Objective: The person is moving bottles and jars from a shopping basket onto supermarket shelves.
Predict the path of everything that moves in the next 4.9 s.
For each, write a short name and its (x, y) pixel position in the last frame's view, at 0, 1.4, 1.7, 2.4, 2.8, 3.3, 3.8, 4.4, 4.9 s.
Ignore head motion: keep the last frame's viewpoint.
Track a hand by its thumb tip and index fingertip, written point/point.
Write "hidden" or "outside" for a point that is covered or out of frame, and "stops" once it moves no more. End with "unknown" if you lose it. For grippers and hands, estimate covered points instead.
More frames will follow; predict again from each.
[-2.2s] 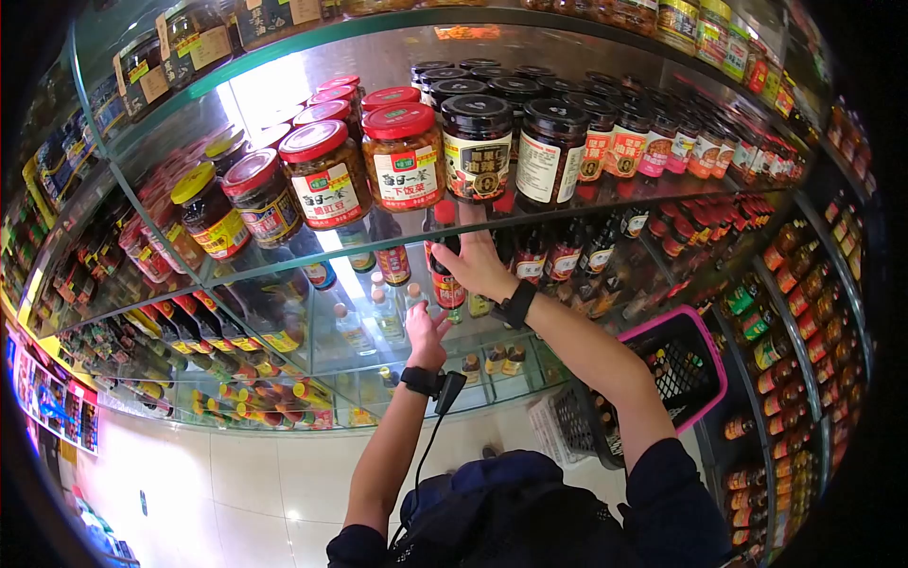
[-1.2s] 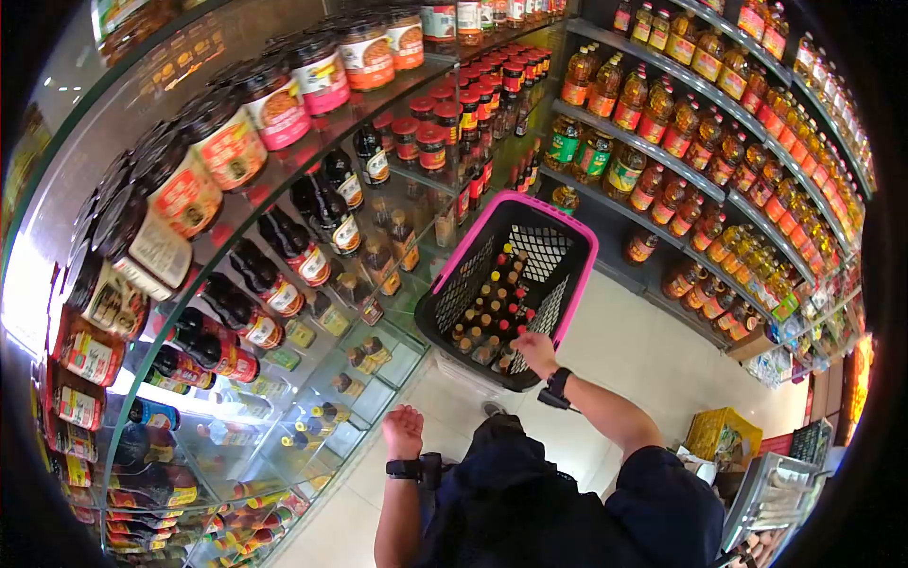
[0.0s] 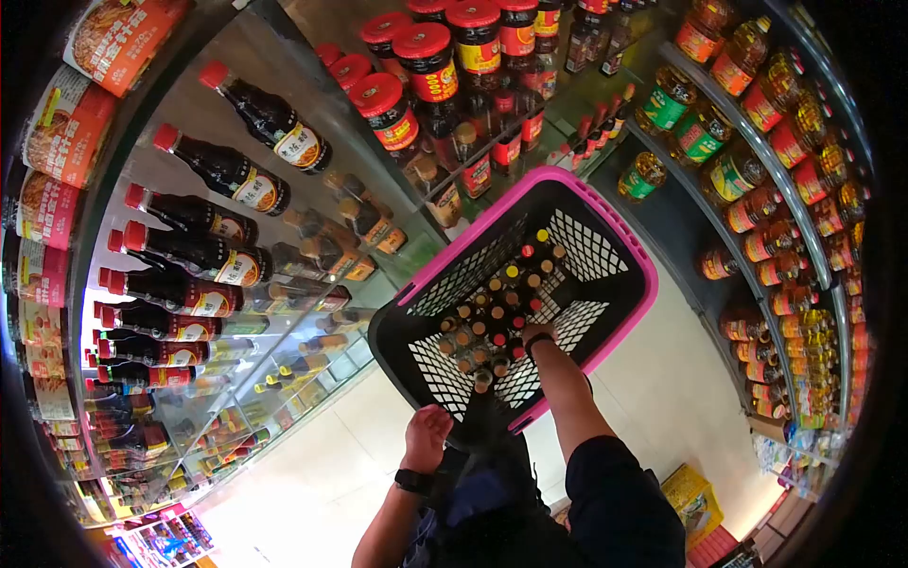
dark sauce bottle with white and yellow label: (518, 351) (485, 382) (459, 397) (423, 410) (426, 421) (308, 320) (247, 248) (213, 262) (223, 252)
left hand: (428, 406)/(435, 407) (447, 377)/(480, 378) (438, 410)/(468, 419) (397, 430)/(423, 433) (400, 448)/(427, 448) (287, 364)/(321, 356) (228, 319)/(275, 297) (222, 300)/(266, 275) (222, 298)/(267, 272)
right hand: (530, 337)/(537, 338) (505, 382)/(535, 385) (448, 371)/(459, 373) (401, 389)/(398, 396) (393, 411)/(398, 405) (210, 320)/(214, 300) (150, 268)/(152, 262) (163, 259)/(160, 257) (174, 254)/(174, 243)

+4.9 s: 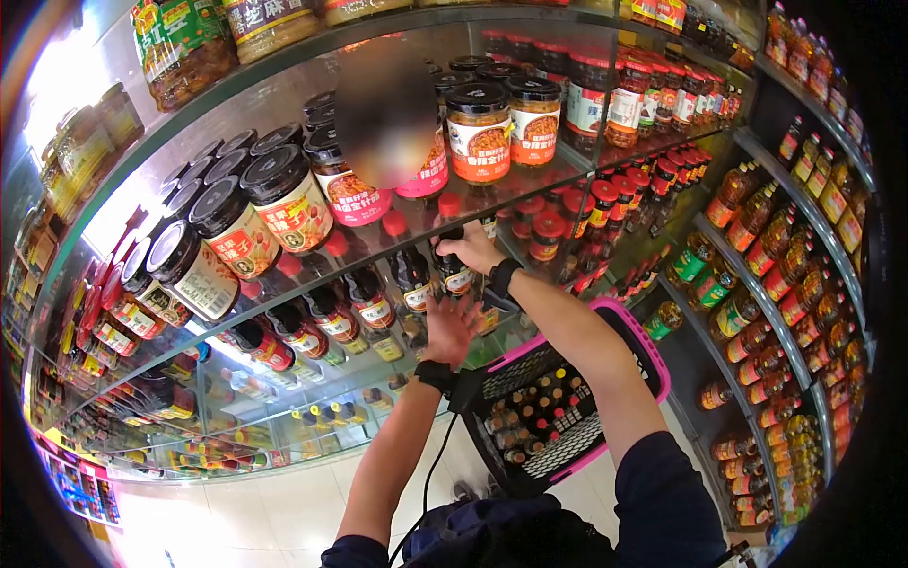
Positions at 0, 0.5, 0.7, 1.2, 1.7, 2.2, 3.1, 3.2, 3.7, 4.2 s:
dark sauce bottle with white and yellow label: (453, 261) (453, 262) (474, 261) stops
dark sauce bottle with pink label: hidden hidden hidden hidden hidden hidden (584, 366) (583, 375) (585, 388) (616, 373)
left hand: (428, 291)/(449, 291) (431, 298)/(449, 300) (442, 324)/(461, 319) (464, 435)/(469, 434) (485, 441)/(490, 440) (527, 416)/(531, 415) (545, 424)/(549, 423) (545, 427)/(549, 425) (542, 432)/(546, 432) (559, 410)/(562, 412)
right hand: (441, 243)/(441, 237) (444, 224)/(441, 207) (471, 227)/(469, 209) (552, 436)/(550, 434) (600, 427)/(597, 426) (591, 372)/(594, 373) (577, 362)/(587, 351) (578, 373)/(584, 368) (582, 379)/(591, 382) (625, 344)/(639, 352)

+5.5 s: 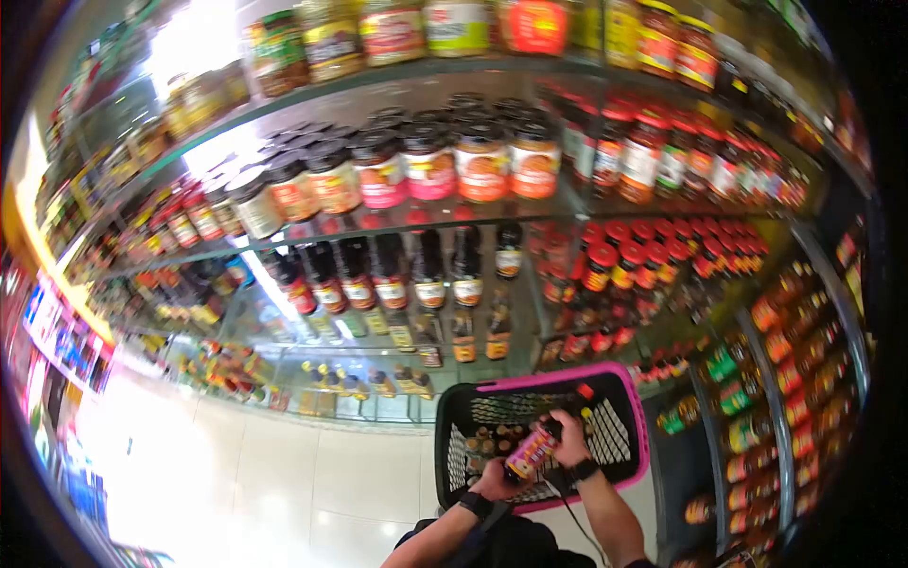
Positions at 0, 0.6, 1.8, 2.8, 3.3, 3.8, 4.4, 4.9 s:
dark sauce bottle with pink label: (535, 449) (537, 486) (295, 474) (250, 288) (251, 281) (253, 282) (253, 278) (253, 274)
left hand: (510, 452)/(531, 450) (521, 494)/(527, 484) (274, 489)/(290, 486) (233, 303)/(243, 301) (232, 288)/(243, 284) (234, 283)/(245, 278) (237, 282)/(247, 276) (227, 293)/(234, 289)
right hand: (555, 416)/(551, 418) (559, 457)/(559, 454) (251, 454)/(256, 450) (213, 271)/(216, 267) (213, 261)/(216, 253) (215, 257)/(219, 249) (214, 252)/(221, 235) (219, 270)/(229, 246)

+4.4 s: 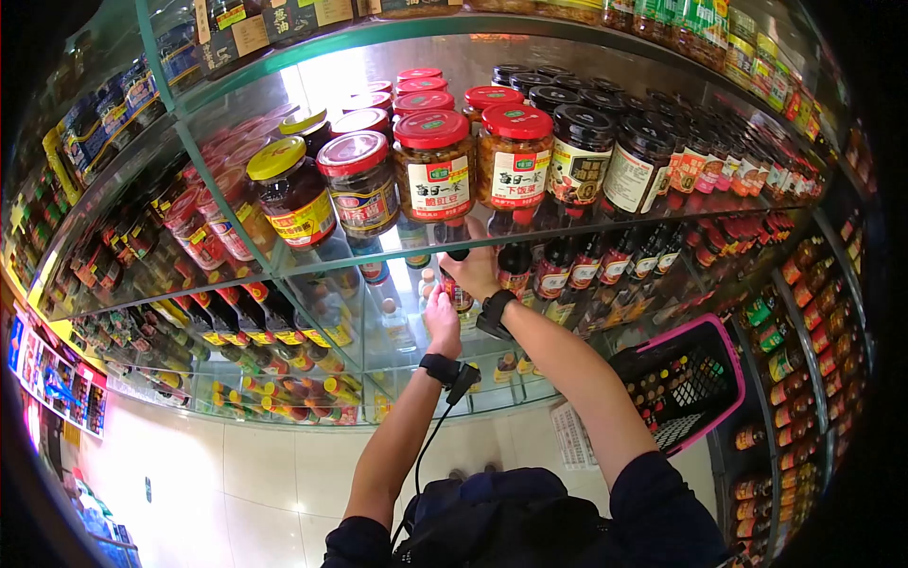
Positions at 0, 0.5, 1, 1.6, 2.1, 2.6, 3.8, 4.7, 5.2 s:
dark sauce bottle with green label: hidden hidden hidden hidden hidden hidden (660, 387) (683, 366) (709, 340)
left hand: (441, 288)/(448, 278) (436, 308)/(439, 299) (492, 400)/(498, 397) (642, 451)/(645, 449) (677, 421)/(677, 422) (675, 398)/(676, 399) (667, 396)/(669, 398) (662, 395)/(665, 399) (688, 362)/(696, 364)
right hand: (444, 248)/(458, 219) (462, 275)/(483, 236) (533, 400)/(539, 378) (655, 477)/(653, 474) (705, 448)/(702, 447) (729, 402)/(726, 402) (660, 387)/(659, 389) (686, 357)/(692, 361) (725, 317)/(730, 319)

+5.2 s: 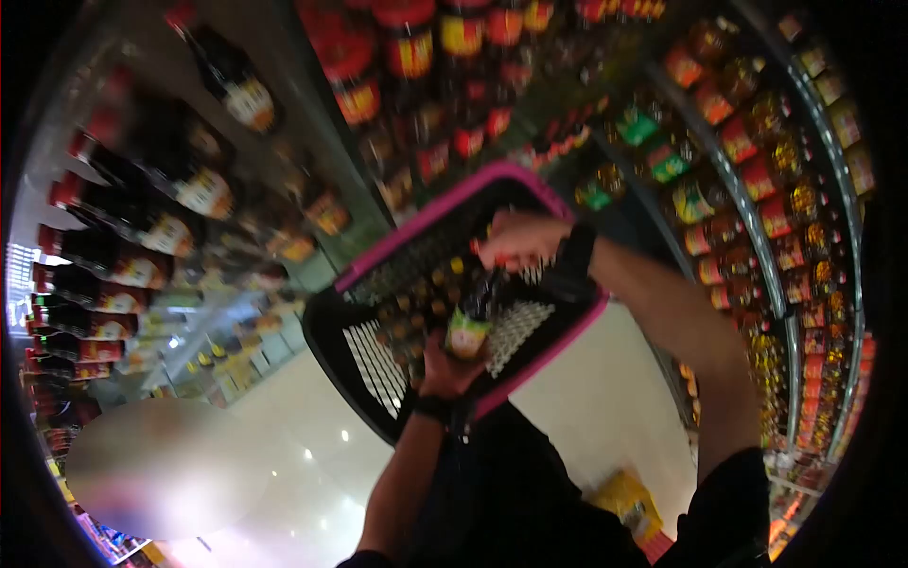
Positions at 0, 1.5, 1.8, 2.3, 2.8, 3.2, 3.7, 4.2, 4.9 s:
dark sauce bottle with green label: (474, 312) (428, 390) (393, 428) (245, 490) (150, 470) (108, 423) (93, 387) (83, 383) (82, 379)
left hand: (446, 343)/(476, 337) (403, 459)/(440, 446) (370, 497)/(406, 486) (244, 533)/(257, 526) (157, 515)/(160, 510) (113, 470)/(115, 463) (93, 425)/(97, 416) (87, 398)/(92, 392) (81, 398)/(87, 389)
right hand: (493, 277)/(510, 279) (391, 408)/(395, 408) (321, 480)/(327, 473) (174, 544)/(173, 539) (98, 500)/(104, 503) (64, 453)/(64, 451) (45, 419)/(45, 417) (39, 391)/(40, 385) (41, 391)/(39, 380)

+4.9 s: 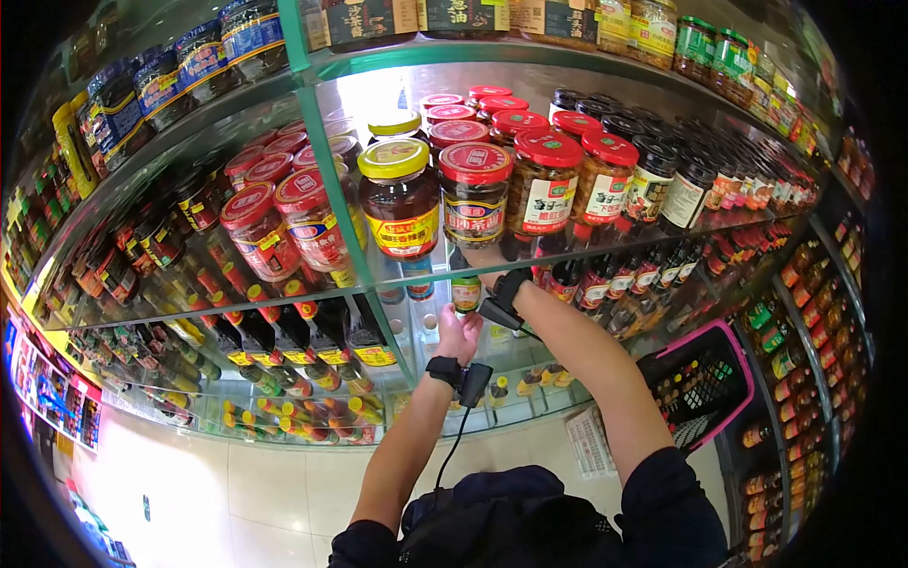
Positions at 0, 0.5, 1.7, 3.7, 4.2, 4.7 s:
dark sauce bottle with white label: hidden hidden hidden (687, 393) (688, 398) (737, 352)
left hand: (451, 300)/(460, 300) (449, 314)/(463, 314) (589, 450)/(593, 450) (693, 403)/(693, 403) (697, 404)/(699, 404) (704, 388)/(702, 392)
right hand: (461, 238)/(467, 229) (446, 246)/(456, 227) (620, 476)/(617, 472) (685, 396)/(682, 394) (688, 395)/(689, 396) (734, 333)/(740, 331)

